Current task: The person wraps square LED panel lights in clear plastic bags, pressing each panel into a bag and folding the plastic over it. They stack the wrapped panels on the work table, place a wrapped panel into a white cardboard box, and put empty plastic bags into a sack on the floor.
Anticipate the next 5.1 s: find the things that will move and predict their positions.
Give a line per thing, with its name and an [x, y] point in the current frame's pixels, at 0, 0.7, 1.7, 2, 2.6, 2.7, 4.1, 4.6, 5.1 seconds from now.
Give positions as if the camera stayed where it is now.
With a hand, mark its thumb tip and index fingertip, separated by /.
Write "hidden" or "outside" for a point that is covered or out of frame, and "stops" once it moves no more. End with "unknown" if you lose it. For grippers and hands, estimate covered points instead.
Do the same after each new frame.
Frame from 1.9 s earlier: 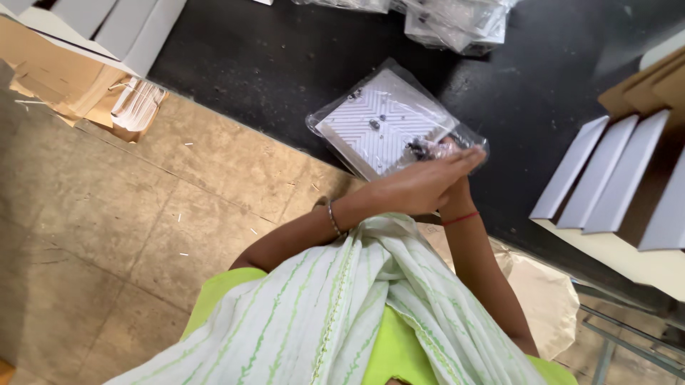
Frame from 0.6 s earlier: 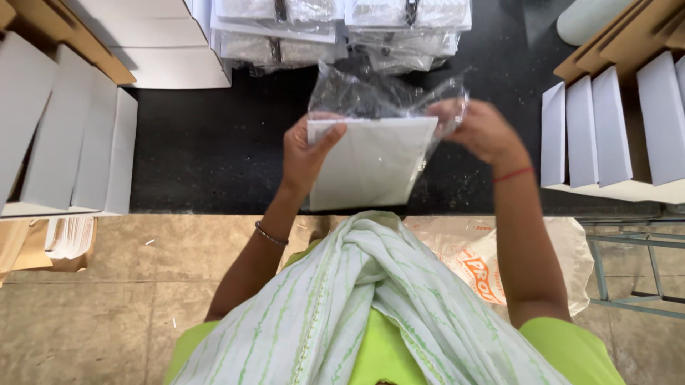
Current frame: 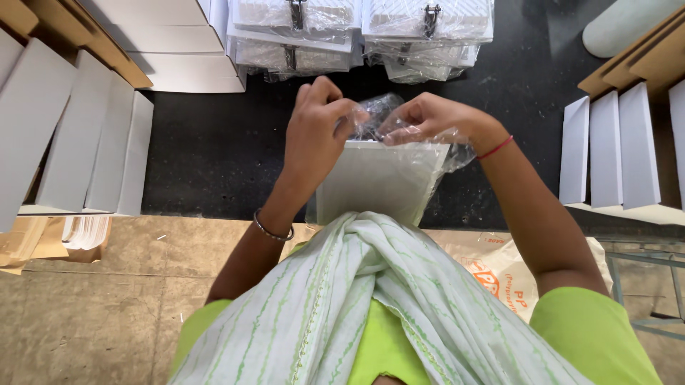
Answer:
square LED panel in clear plastic bag: [379, 176] [378, 183] [378, 182] [380, 183] [378, 183] [378, 181] [391, 167] [400, 171] [496, 200]
white cardboard box with hinged lid: [7, 56] [7, 56] [7, 56] [7, 56] [7, 56] [7, 56] hidden outside [329, 196]
left hand: [355, 119]/[358, 114] [381, 138]/[387, 123] [428, 148]/[429, 139] [406, 128]/[422, 96] [394, 131]/[399, 129] [374, 134]/[382, 133] unknown
right hand: [388, 145]/[382, 136] [393, 126]/[383, 133] [400, 144]/[389, 136] [396, 128]/[388, 133] [391, 130]/[384, 136] [386, 129]/[381, 137] [409, 140]/[411, 129] [429, 161]/[430, 140] [541, 217]/[549, 187]

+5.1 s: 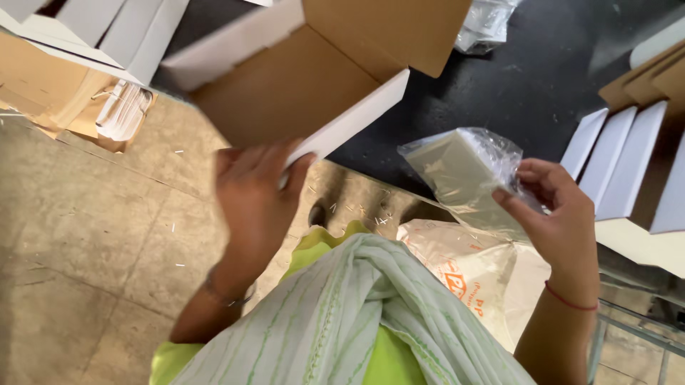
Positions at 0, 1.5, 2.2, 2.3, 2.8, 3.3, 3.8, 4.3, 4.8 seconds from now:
square LED panel in clear plastic bag: [471, 180] [353, 106] [354, 103] [354, 103] [354, 103] hidden hidden hidden hidden
white cardboard box with hinged lid: [289, 91] [345, 97] [356, 94] [358, 93] [351, 92] [357, 105] [362, 97] [356, 99] [376, 40]
left hand: [309, 153]/[297, 141] [257, 129]/[257, 116] outside outside [309, 33]/outside [294, 153]/[301, 106] [303, 144]/[303, 95] [291, 127]/[283, 43] outside
right hand: [498, 194]/[518, 168] [347, 144]/[329, 127] outside outside/[485, 4] [434, 62]/[450, 22] [392, 176]/[401, 133] [391, 172]/[408, 131] [409, 161]/[424, 120] [474, 32]/[486, 9]

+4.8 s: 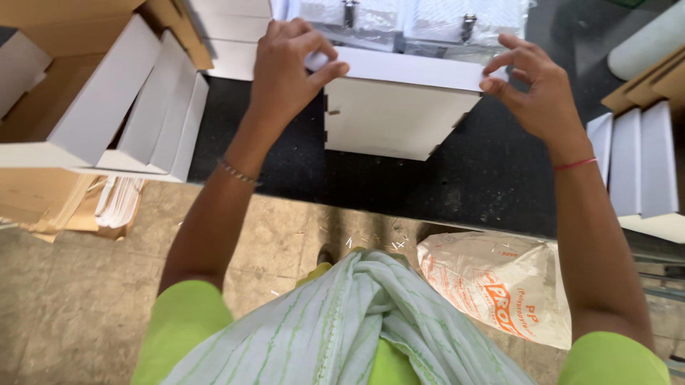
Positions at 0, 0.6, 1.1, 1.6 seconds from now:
left hand: [349, 71]/[328, 56] [338, 19]/[333, 22] [343, 32]/[338, 33] [338, 76]/[333, 64]
right hand: [482, 83]/[490, 65] [487, 59]/[487, 45] [484, 76]/[486, 58] [479, 107]/[489, 85]

